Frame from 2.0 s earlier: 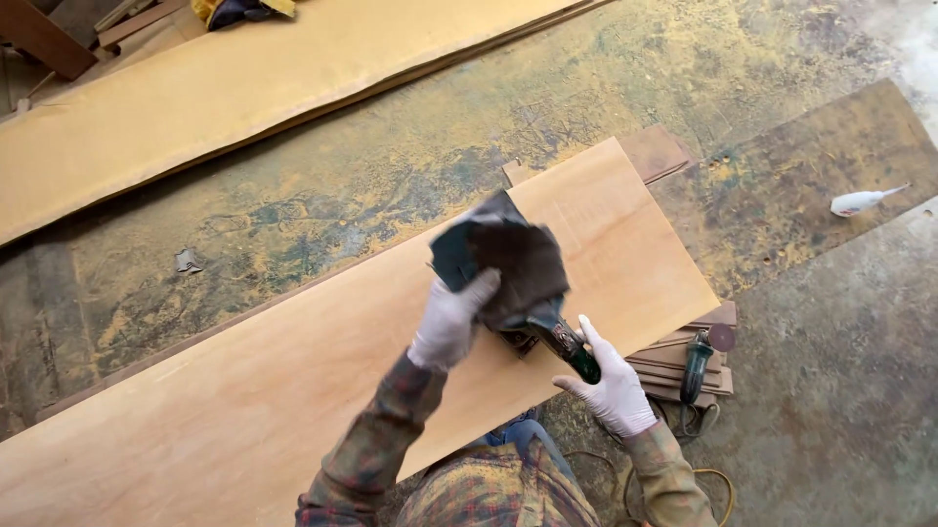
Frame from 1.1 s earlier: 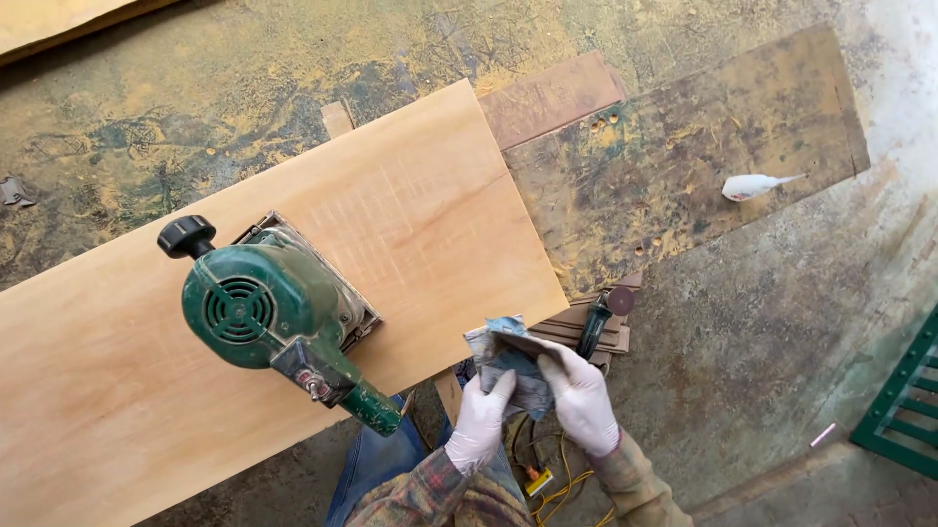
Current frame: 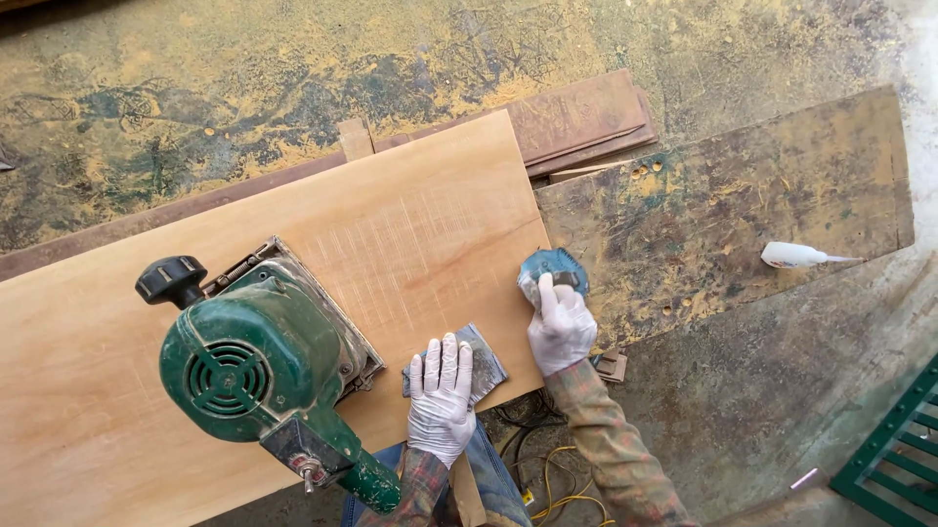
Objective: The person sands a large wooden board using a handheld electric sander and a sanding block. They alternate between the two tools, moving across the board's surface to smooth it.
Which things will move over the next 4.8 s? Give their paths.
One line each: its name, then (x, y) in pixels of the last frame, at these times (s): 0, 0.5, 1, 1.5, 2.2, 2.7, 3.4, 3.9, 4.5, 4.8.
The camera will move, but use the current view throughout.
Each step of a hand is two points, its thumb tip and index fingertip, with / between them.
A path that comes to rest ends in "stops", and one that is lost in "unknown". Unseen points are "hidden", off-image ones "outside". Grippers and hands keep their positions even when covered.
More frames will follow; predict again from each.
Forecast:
dark brown folded sandpaper: hidden hidden hidden hidden hidden hidden (589, 377) (587, 425) (535, 316) (540, 307)
gray-blue folded sandpaper: (462, 366) (465, 367) (462, 366) (466, 364) (465, 362) (461, 360) (555, 415) (530, 401) (466, 390) (465, 386)
blue round sandpaper disc: (553, 278) (533, 292) (508, 296) (538, 292) (577, 264) (566, 254) hidden hidden hidden hidden
left hand: (463, 396)/(463, 345) (466, 393)/(464, 344) (468, 394)/(466, 345) (466, 394)/(467, 343) (465, 394)/(466, 344) (464, 395)/(465, 345) (522, 423)/(537, 399) (516, 398)/(532, 385) (461, 413)/(473, 368) (462, 409)/(472, 364)
right hand: (541, 296)/(545, 274) (531, 320)/(528, 289) (509, 329)/(491, 296) (540, 318)/(533, 285) (585, 292)/(562, 262) (567, 272)/(560, 242) (609, 369)/(590, 335) (562, 436)/(577, 381) (544, 333)/(537, 298) (548, 326)/(544, 287)

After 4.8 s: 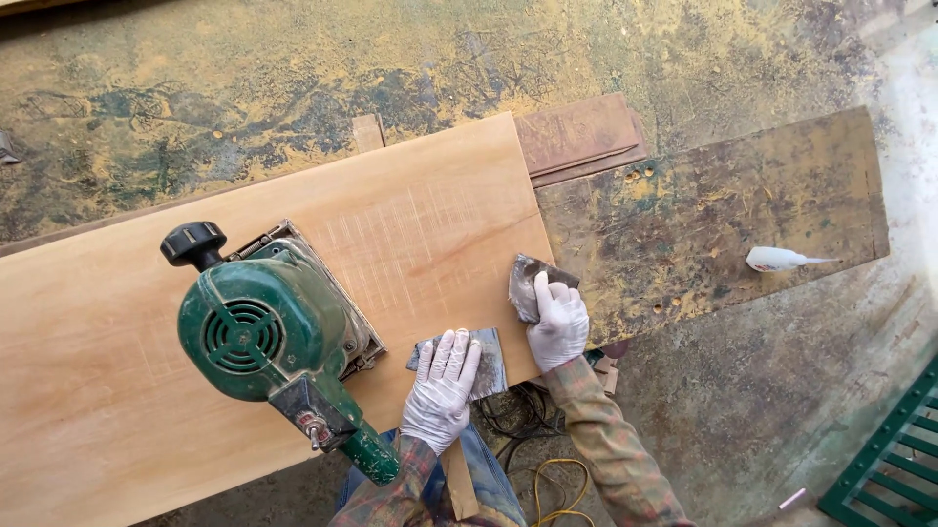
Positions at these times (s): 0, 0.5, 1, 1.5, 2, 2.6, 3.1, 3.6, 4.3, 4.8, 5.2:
dark brown folded sandpaper: (539, 287) (543, 271) (526, 273) (518, 284) (524, 287) (526, 287) (535, 305) (530, 276) (551, 271) (522, 306) (521, 280)
right hand: (546, 307)/(543, 268) (547, 283)/(555, 250) (539, 281)/(543, 250) (526, 300)/(518, 266) (532, 307)/(528, 270) (530, 299)/(525, 268) (540, 316)/(537, 285) (537, 290)/(534, 259) (549, 282)/(550, 257) (528, 314)/(524, 283) (522, 299)/(514, 271)

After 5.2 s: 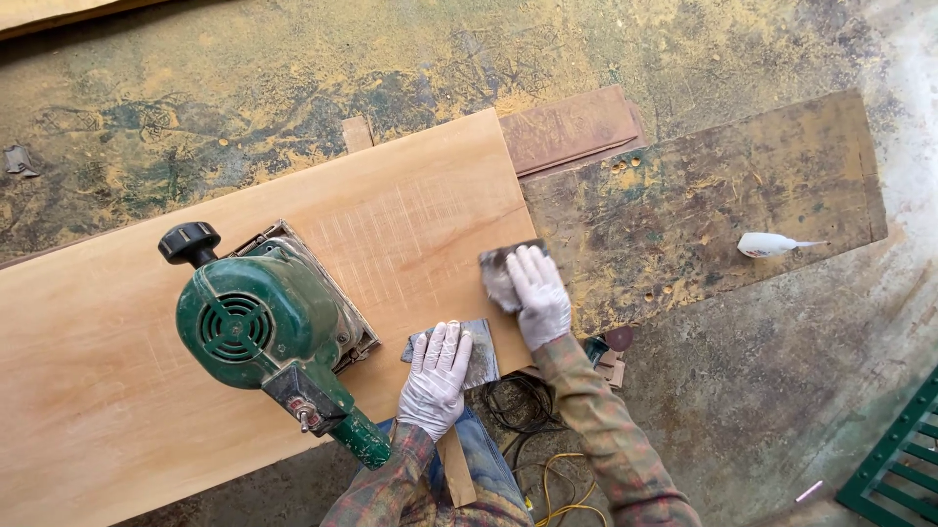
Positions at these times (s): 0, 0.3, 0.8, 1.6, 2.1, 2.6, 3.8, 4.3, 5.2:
dark brown folded sandpaper: (511, 272) (515, 277) (488, 301) (527, 286) (539, 325) (625, 354) (653, 389) (589, 375) (578, 381)
gray-blue folded sandpaper: (457, 353) (455, 351) (454, 359) (461, 353) (460, 349) (531, 266) (551, 268) (523, 336) (497, 262)
blue round sandpaper disc: hidden hidden hidden hidden hidden hidden hidden (629, 375) (610, 377)
left hand: (455, 375)/(464, 332) (453, 374)/(463, 331) (455, 374)/(464, 330) (458, 374)/(466, 330) (457, 373)/(466, 330) (530, 290)/(528, 245) (547, 293)/(559, 253) (516, 336)/(523, 327) (522, 280)/(526, 245)
right hand: (514, 292)/(504, 263) (518, 292)/(513, 264) (514, 298)/(498, 274) (536, 292)/(526, 261) (540, 340)/(537, 306) (631, 365)/(635, 341) (649, 395)/(652, 378) (603, 370)/(587, 337) (593, 383)/(591, 366)

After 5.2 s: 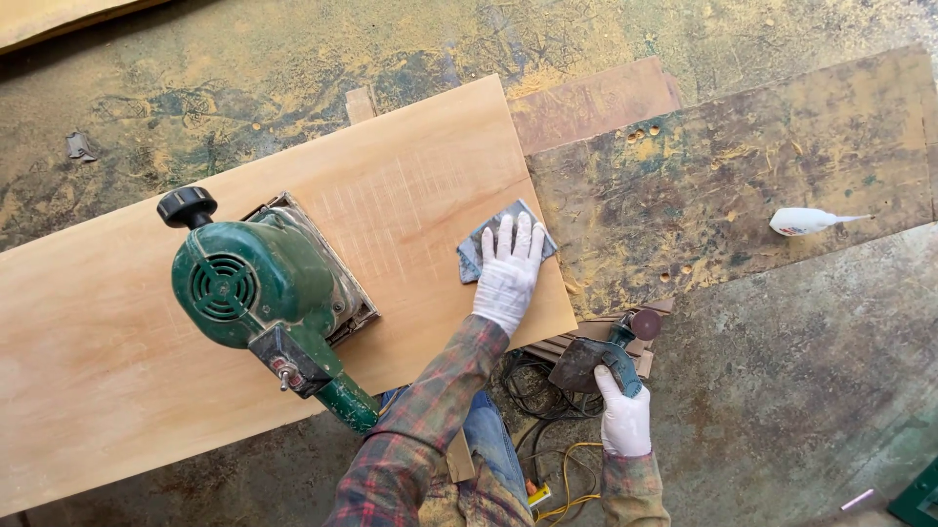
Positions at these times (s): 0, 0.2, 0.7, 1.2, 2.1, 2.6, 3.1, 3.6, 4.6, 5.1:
dark brown folded sandpaper: (583, 367) (583, 369) (591, 378) (594, 380) (532, 280) (507, 256) (626, 308) (630, 354) (594, 359) (605, 366)
gray-blue folded sandpaper: (503, 243) (511, 249) (508, 233) (510, 254) (434, 322) (432, 321) (488, 302) (478, 293) (517, 282) (531, 253)
left hand: (528, 261)/(532, 225) (534, 259)/(539, 224) (535, 255)/(541, 220) (536, 262)/(537, 227) (450, 348)/(459, 306) (450, 349)/(459, 307) (488, 330)/(494, 295) (472, 343)/(486, 290) (520, 303)/(531, 260) (531, 273)/(543, 232)
right hand: (599, 370)/(599, 353) (599, 369)/(598, 356) (607, 378)/(606, 365) (611, 378)/(611, 366) (543, 293)/(534, 264) (515, 273)/(505, 237) (629, 315)/(633, 305) (634, 363)/(638, 356) (600, 367)/(603, 357) (608, 378)/(611, 367)

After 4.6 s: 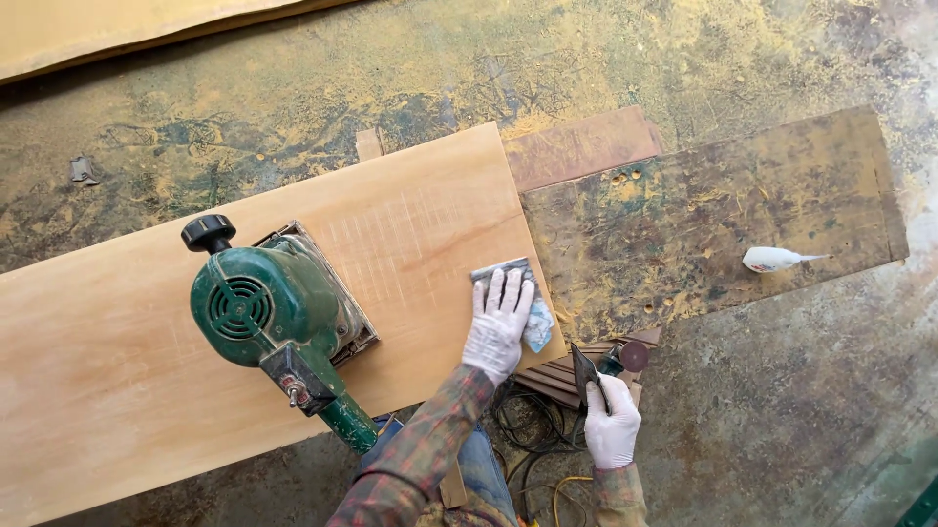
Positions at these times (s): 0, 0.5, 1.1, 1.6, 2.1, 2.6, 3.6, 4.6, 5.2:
dark brown folded sandpaper: (586, 378) (597, 385) (607, 389) (612, 398) (593, 352) (535, 272) (633, 375) (641, 406) (632, 402)
gray-blue folded sandpaper: (511, 300) (526, 273) (521, 281) (526, 237) (460, 362) (448, 351) (528, 275) (536, 288) (536, 300)
left hand: (514, 321)/(525, 280) (526, 292)/(537, 253) (522, 301)/(531, 262) (532, 260)/(535, 221) (463, 383)/(475, 343) (450, 377)/(456, 331) (534, 298)/(538, 256) (538, 305)/(544, 265) (539, 317)/(545, 282)
right hand: (592, 386)/(595, 375) (600, 397)/(603, 386) (611, 401)/(614, 392) (616, 409)/(618, 399) (590, 357)/(595, 333) (535, 293)/(529, 266) (630, 378)/(634, 368) (640, 415)/(646, 408) (632, 413)/(637, 403)

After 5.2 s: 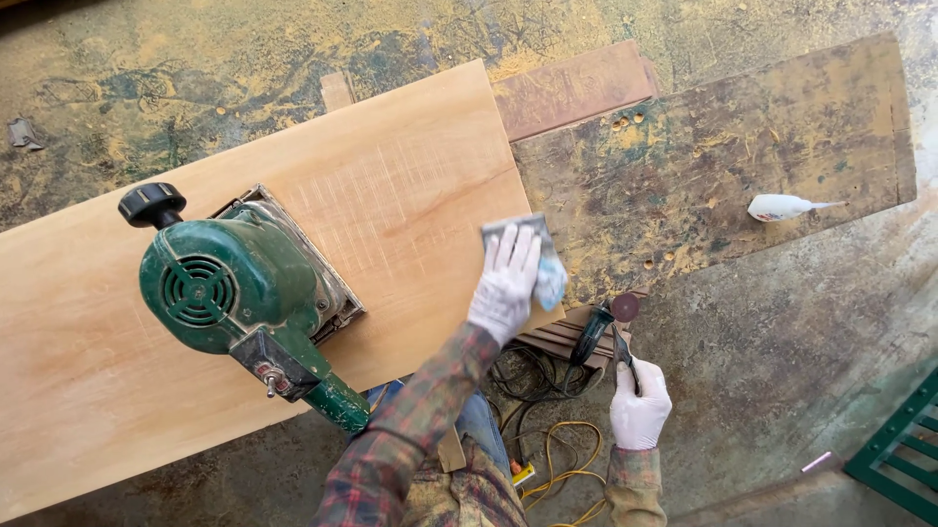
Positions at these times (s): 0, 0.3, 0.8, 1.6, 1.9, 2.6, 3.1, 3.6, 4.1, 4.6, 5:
green electric sander: (237, 284) (237, 284) (237, 284) (237, 284) (237, 284) (237, 284) (237, 284) (237, 284) (297, 254) (326, 253) (327, 254)
dark brown folded sandpaper: (623, 356) (623, 359) (620, 362) (516, 303) (519, 210) (507, 297) (351, 365) (131, 462) (144, 118) (285, 103) (274, 104)
gray-blue folded sandpaper: (523, 256) (553, 318) (551, 328) (425, 325) (431, 327) (439, 453) (241, 432) (99, 446) (89, 137) (222, 88) (210, 90)
left hand: (526, 274)/(532, 236) (559, 340)/(567, 301) (553, 346)/(563, 306) (436, 349)/(434, 307) (437, 356)/(436, 310) (426, 473)/(449, 444) (225, 445)/(241, 414) (124, 491)/(177, 433) (124, 139)/(134, 109) (263, 111)/(275, 92) (252, 111)/(268, 103)
right hand: (622, 366)/(628, 357) (622, 367)/(626, 358) (619, 368)/(624, 360) (526, 316)/(510, 291) (511, 234)/(503, 205) (502, 314)/(501, 281) (342, 457)/(341, 439) (125, 507)/(104, 481) (348, 335)/(373, 290) (358, 348)/(383, 301) (369, 360)/(395, 312)

